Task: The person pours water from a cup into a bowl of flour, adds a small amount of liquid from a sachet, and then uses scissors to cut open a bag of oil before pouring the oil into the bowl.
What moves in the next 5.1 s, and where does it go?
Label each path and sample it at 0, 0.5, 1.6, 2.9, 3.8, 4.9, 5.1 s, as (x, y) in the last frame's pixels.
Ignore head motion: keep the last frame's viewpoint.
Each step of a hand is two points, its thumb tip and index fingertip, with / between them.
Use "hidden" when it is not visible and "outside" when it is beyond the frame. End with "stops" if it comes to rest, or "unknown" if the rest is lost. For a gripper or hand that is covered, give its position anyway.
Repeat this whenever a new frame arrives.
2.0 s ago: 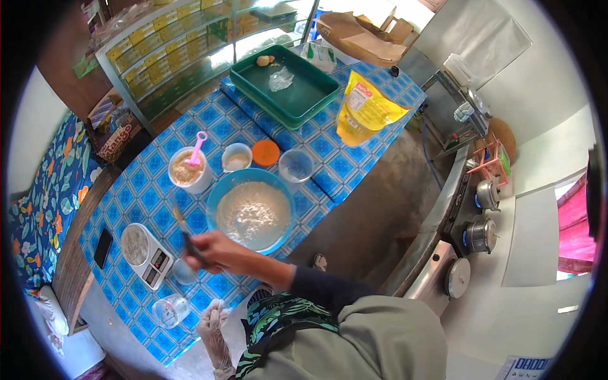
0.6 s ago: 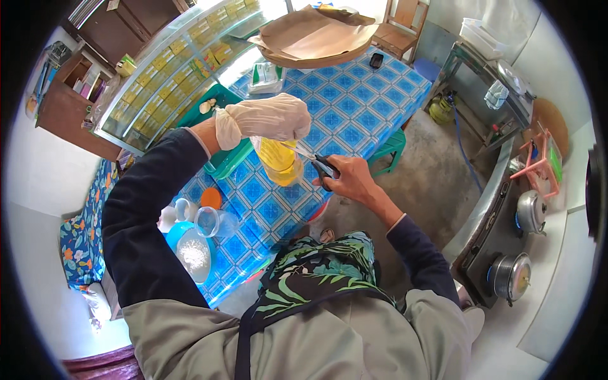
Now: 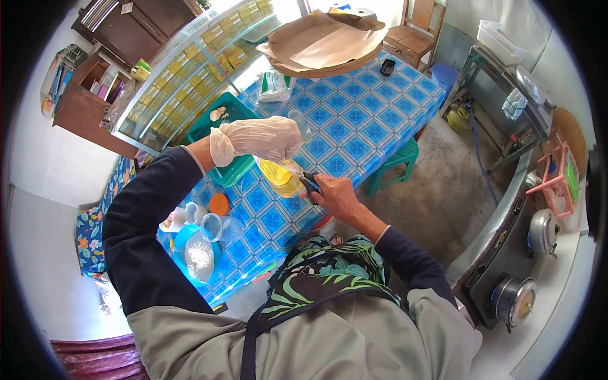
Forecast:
yellow SunCo oil pouch: (279, 175) (277, 178) (277, 168) (273, 164) (276, 167) stops
black-handled scissors: (306, 180) (297, 179) (292, 175) (344, 157) (336, 156) stops
small clear bottle: (299, 125) (299, 125) (299, 125) (299, 125) (297, 129) (228, 142) (228, 142)
small yellow pouch corner scrap: hidden hidden hidden (253, 202) (262, 184) stops
left hand: (281, 157)/(273, 150) (285, 159)/(281, 154) (291, 136)/(306, 133) (247, 203)/(248, 203) (321, 180)/(265, 188) (266, 185)/(265, 168) (262, 186)/(262, 168)
right hand: (310, 196)/(317, 184) (298, 197)/(310, 183) (290, 195)/(301, 186) (340, 166)/(354, 165) (306, 119)/(291, 110) (231, 128)/(229, 124) (250, 144)/(246, 147)

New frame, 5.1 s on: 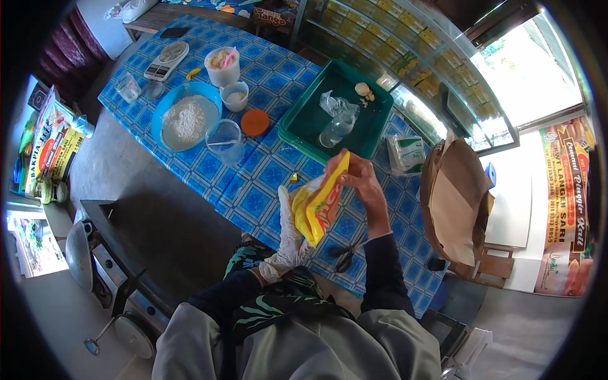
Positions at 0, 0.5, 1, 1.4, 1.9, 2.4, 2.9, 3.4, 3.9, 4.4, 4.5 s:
yellow SunCo oil pouch: (317, 204) (347, 212) (350, 208) (349, 203) (377, 203) (381, 193) (381, 189) (380, 188) (384, 192) (386, 187) (386, 186)
left hand: (292, 207)/(313, 189) (321, 199)/(327, 174) (326, 182)/(334, 177) (319, 172)/(330, 174) (360, 160)/(373, 156) (358, 168)/(363, 160) (356, 177)/(359, 160) (356, 183)/(359, 164) (360, 186)/(363, 171) (355, 158)/(375, 165) (354, 156)/(375, 164)
right hand: (341, 173)/(336, 164) (383, 224)/(387, 215) (380, 230)/(377, 220) (386, 219)/(377, 210) (421, 224)/(411, 213) (425, 200)/(416, 197) (424, 177)/(414, 178) (421, 164)/(409, 167) (420, 165)/(409, 168) (420, 161)/(415, 164) (420, 159)/(415, 164)

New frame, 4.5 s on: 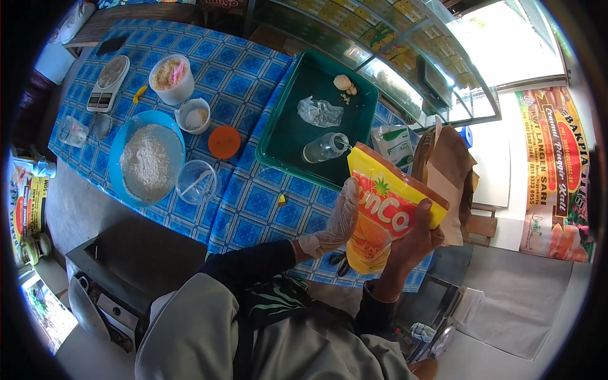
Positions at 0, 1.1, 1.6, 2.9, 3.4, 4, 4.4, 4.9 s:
left hand: (352, 184)/(371, 183) (355, 190)/(380, 190) (361, 192)/(386, 192) (355, 188)/(387, 190) (357, 187)/(392, 190) stops
right hand: (428, 201)/(420, 196) (437, 205)/(430, 203) (439, 205)/(432, 201) (438, 199)/(427, 198) (441, 198)/(429, 196) (438, 196)/(425, 195) stops

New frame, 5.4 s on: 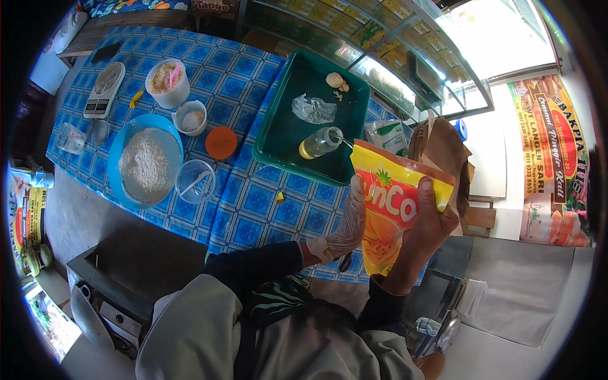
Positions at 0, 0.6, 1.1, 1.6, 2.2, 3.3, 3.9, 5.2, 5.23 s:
yellow SunCo oil pouch: (391, 204) (391, 203) (390, 202) (390, 202) (388, 201) (386, 199) (385, 199) (375, 211) (374, 212)
right hand: (429, 177)/(420, 178) (429, 176)/(420, 175) (427, 174)/(419, 172) (426, 171)/(418, 170) (422, 170)/(416, 167) (417, 168)/(412, 165) (415, 167)/(411, 164) (428, 218)/(413, 208) (427, 223)/(413, 212)

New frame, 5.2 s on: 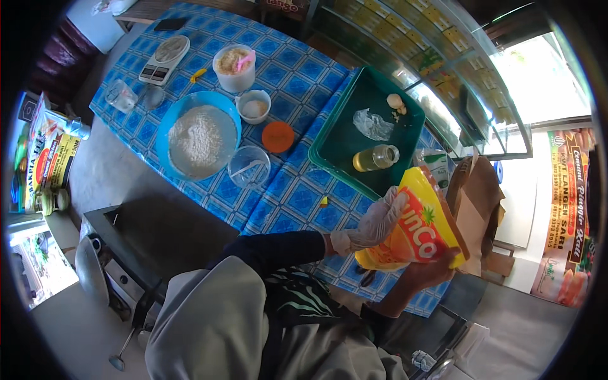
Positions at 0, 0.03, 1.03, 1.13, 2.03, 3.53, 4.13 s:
yellow SunCo oil pouch: (412, 231) (411, 231) (368, 236) (369, 238) (357, 125) (302, 70) (301, 71)
left hand: (399, 197)/(406, 193) (399, 196)/(408, 194) (342, 220)/(362, 210) (311, 232)/(336, 213) (121, 199)/(150, 186) (122, 162)/(146, 161) (160, 152)/(171, 156)
right hand: (459, 246)/(447, 234) (457, 250)/(445, 238) (383, 244)/(399, 239) (383, 234)/(399, 235) (416, 65)/(426, 77) (318, 43)/(337, 43) (265, 186)/(266, 185)

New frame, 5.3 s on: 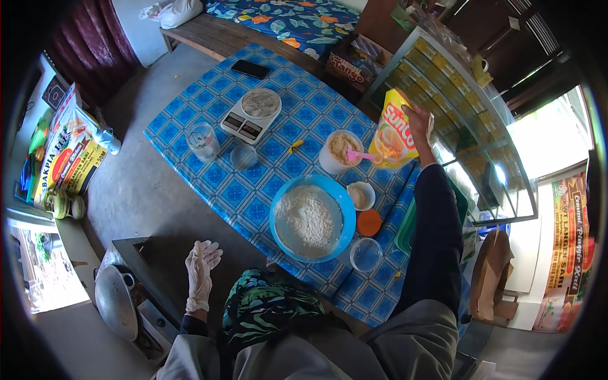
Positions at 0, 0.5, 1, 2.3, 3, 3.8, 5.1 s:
yellow SunCo oil pouch: (394, 131) (317, 100) (298, 127) (308, 130) stops
orange lid: (369, 222) (369, 222) (369, 222) (369, 222) (373, 242) (361, 277) (450, 225)
clear plastic jar: (366, 255) (366, 255) (366, 255) (366, 255) (366, 255) (338, 284) (422, 227)
left hand: (197, 243)/(210, 243) (190, 254)/(206, 255) (213, 237)/(224, 237) (313, 284)/(306, 269) (343, 294)/(331, 256) (323, 265)/(340, 259) (295, 276)/(311, 269)
right hand: (402, 106)/(406, 109) (322, 81)/(327, 81) (298, 114)/(306, 104) (372, 250)/(378, 242) (366, 256)/(372, 224) (353, 293)/(349, 267) (433, 242)/(459, 192)

